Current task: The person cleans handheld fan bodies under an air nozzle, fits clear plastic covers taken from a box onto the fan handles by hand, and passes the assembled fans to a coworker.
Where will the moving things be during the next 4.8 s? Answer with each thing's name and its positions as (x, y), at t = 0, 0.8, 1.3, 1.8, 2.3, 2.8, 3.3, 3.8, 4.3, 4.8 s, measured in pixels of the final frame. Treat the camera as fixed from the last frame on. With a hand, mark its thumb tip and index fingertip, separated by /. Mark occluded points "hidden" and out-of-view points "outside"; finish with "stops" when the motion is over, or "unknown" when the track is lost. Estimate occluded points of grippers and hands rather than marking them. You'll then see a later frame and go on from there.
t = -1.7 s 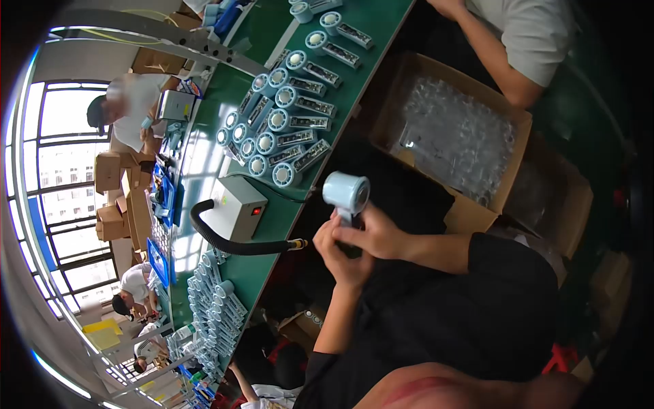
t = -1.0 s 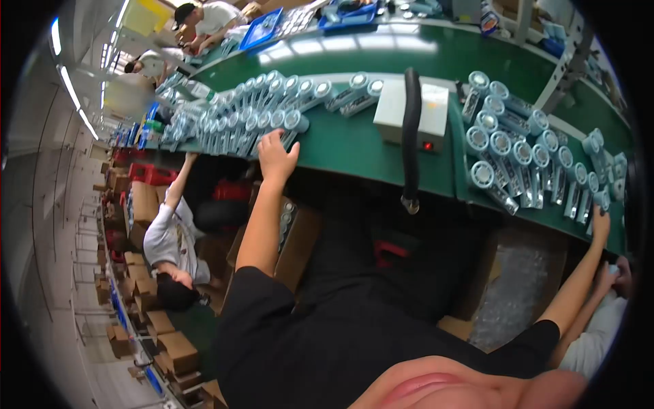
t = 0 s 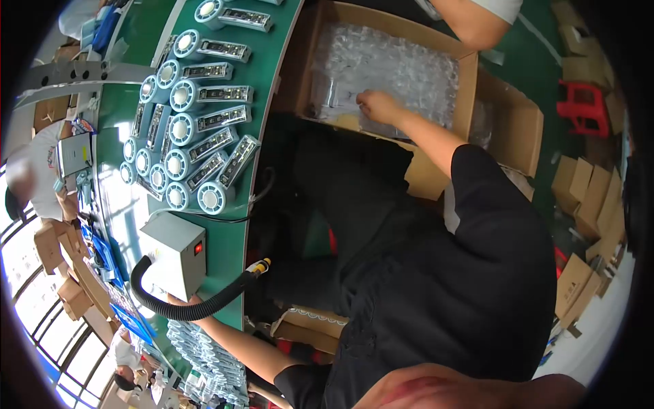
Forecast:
light blue handheld fan: (229, 337) (274, 334) (278, 257) (278, 243) (264, 226) (268, 274) (298, 310) (304, 292) (311, 324) (291, 361)
clear plastic cover: hidden hidden (360, 124) (298, 217) (292, 211) (285, 233) (279, 255) (277, 244) (292, 240) (346, 260)
left hand: (185, 290)/(169, 291) (285, 340)/(270, 314) (272, 261)/(258, 244) (257, 250)/(259, 237) (250, 244)/(250, 233) (253, 281)/(250, 267) (285, 318)/(285, 307) (286, 300)/(289, 287) (296, 335)/(283, 325) (295, 377)/(256, 384)
right hand: (366, 103)/(363, 99) (357, 100)/(357, 88) (362, 115)/(347, 113) (288, 215)/(288, 210) (285, 203)/(290, 210) (275, 227)/(280, 231) (270, 255)/(273, 254) (262, 241)/(271, 246) (279, 231)/(282, 235) (376, 248)/(348, 220)

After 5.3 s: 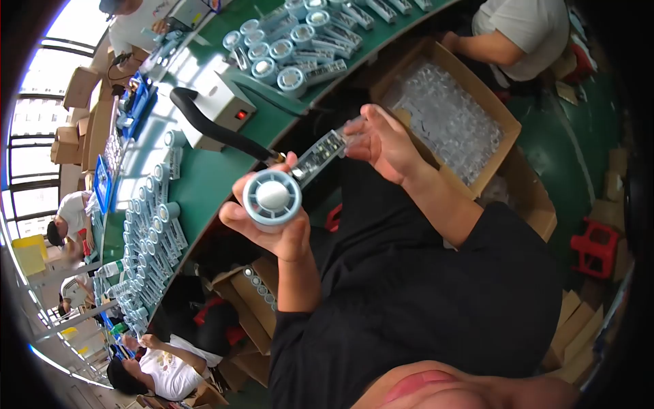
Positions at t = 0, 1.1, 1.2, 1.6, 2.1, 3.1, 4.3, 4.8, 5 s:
light blue handheld fan: (291, 181) (330, 246) (332, 265) (344, 299) (350, 290) outside hidden hidden hidden
clear plastic cover: (349, 134) (351, 231) (352, 252) (376, 282) (376, 276) hidden hidden hidden hidden
left hand: (300, 217)/(242, 210) (289, 250)/(326, 234) (302, 266)/(335, 243) (334, 307)/(352, 277) (331, 300)/(354, 275) (217, 185)/(217, 188) (218, 176)/(217, 180) (230, 151)/(231, 157) (216, 190)/(216, 194)
right hand: (372, 109)/(359, 115) (340, 190)/(323, 208) (352, 237)/(334, 243) (378, 298)/(364, 288) (374, 291)/(357, 281) outside unknown

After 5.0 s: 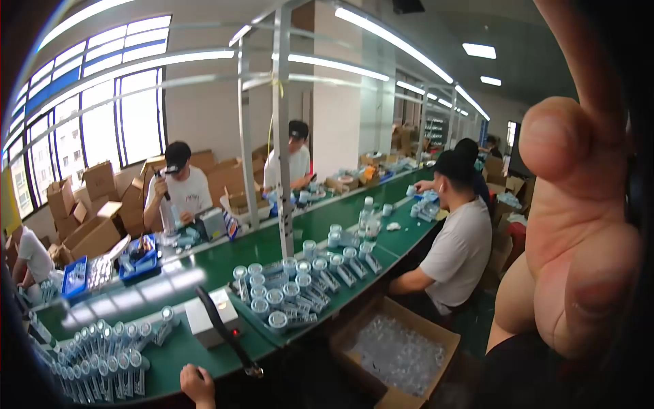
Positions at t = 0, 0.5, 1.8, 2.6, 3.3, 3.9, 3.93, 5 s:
light blue handheld fan: (165, 324) (165, 324) (215, 407) (264, 387) (267, 376) (267, 389) (267, 389) outside
clear plastic cover: hidden hidden hidden hidden (336, 363) hidden hidden (255, 387)
left hand: (198, 371)/(197, 374) (198, 370)/(196, 371) (208, 399)/(214, 394) (264, 379)/(256, 374) (245, 369)/(249, 364) (265, 384)/(249, 374) (261, 383)/(252, 374) outside
right hand: (440, 300)/(446, 258) (342, 326)/(333, 286) (351, 356)/(350, 351) (360, 353)/(361, 349) (332, 358)/(334, 352) (265, 378)/(258, 382) (266, 378)/(259, 381) (251, 394)/(248, 383)

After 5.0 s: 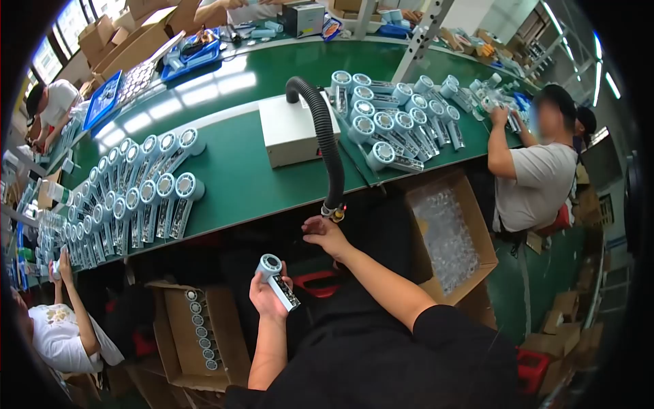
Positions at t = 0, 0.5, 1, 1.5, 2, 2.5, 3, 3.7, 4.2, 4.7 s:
light blue handheld fan: (276, 280) (252, 266) (247, 267) (305, 290) (371, 341) (363, 335) (354, 382) (326, 258) (253, 222) (220, 140)
clear plastic cover: (314, 230) (300, 263) (291, 281) (325, 282) (386, 333) (383, 316) hidden hidden hidden hidden
left hand: (260, 274)/(265, 261) (235, 262)/(230, 248) (235, 264)/(212, 258) (269, 269)/(283, 280) (354, 342)/(363, 333) (340, 335)/(363, 328) (368, 383)/(384, 363) (297, 272)/(306, 263) (265, 234)/(257, 223) (226, 154)/(218, 152)
right hand: (307, 238)/(306, 222) (309, 275)/(301, 259) (301, 284)/(288, 275) (326, 289)/(315, 275) (392, 335)/(375, 319) (397, 309)/(371, 307) (430, 377)/(403, 366) (342, 283)/(337, 257) (331, 290)/(324, 260) (336, 299)/(328, 290)

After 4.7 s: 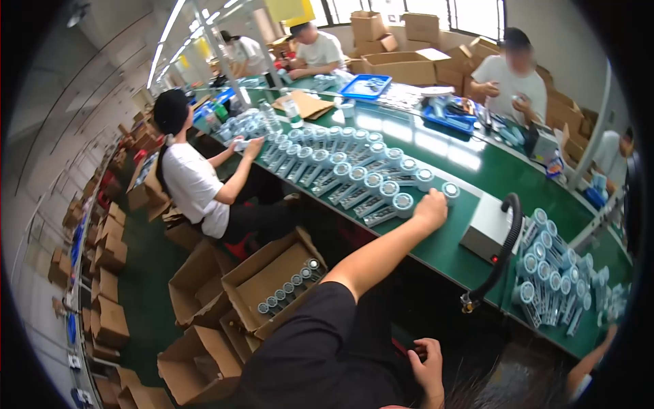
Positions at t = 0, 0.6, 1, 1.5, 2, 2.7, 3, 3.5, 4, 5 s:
light blue handheld fan: (445, 195) (445, 195) (446, 196) (440, 323) (530, 359) (592, 324) (589, 320) hidden hidden hidden
left hand: (441, 208)/(437, 202) (440, 215)/(436, 195) (441, 212)/(436, 193) (425, 343)/(444, 334) (464, 378)/(481, 386) (413, 390)/(426, 389) (419, 378)/(426, 371) (416, 290)/(407, 290) (378, 279)/(365, 266) (379, 276)/(365, 269)
right hand: (410, 356)/(414, 345) (414, 347)/(417, 339) (415, 343)/(416, 337) (450, 339)/(423, 346) (509, 373)/(515, 370) (584, 329)/(581, 338) (580, 331)/(581, 339) (525, 365)/(528, 363) (490, 331)/(495, 326) (501, 333)/(504, 331)

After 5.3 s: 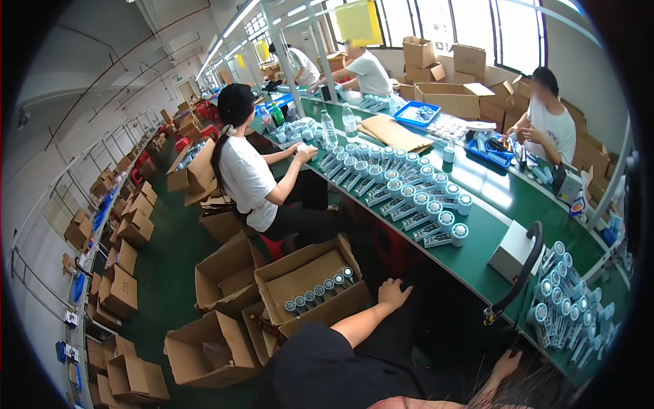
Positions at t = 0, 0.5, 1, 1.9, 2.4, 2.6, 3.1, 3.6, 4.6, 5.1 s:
light blue handheld fan: (449, 236) (449, 236) (449, 236) (449, 236) (449, 236) (449, 236) (449, 236) (449, 236) (462, 257) (427, 297)
clear plastic cover: hidden hidden hidden hidden hidden hidden hidden hidden (517, 399) (530, 313)
left hand: (409, 287)/(399, 283) (412, 287)/(405, 284) (408, 286)/(407, 284) (479, 317)/(483, 318) (476, 321)/(480, 321) (477, 317)/(480, 319) (440, 305)/(439, 304) (445, 276)/(448, 271) (447, 275)/(452, 255) (414, 297)/(427, 292)
right hand: (511, 353)/(513, 352) (511, 352)/(515, 351) (512, 342)/(512, 344) (509, 351)/(512, 351) (510, 354)/(512, 355) (515, 349)/(517, 349) (512, 378)/(516, 374) (508, 378)/(512, 374) (528, 400)/(532, 390) (530, 323)/(537, 293)

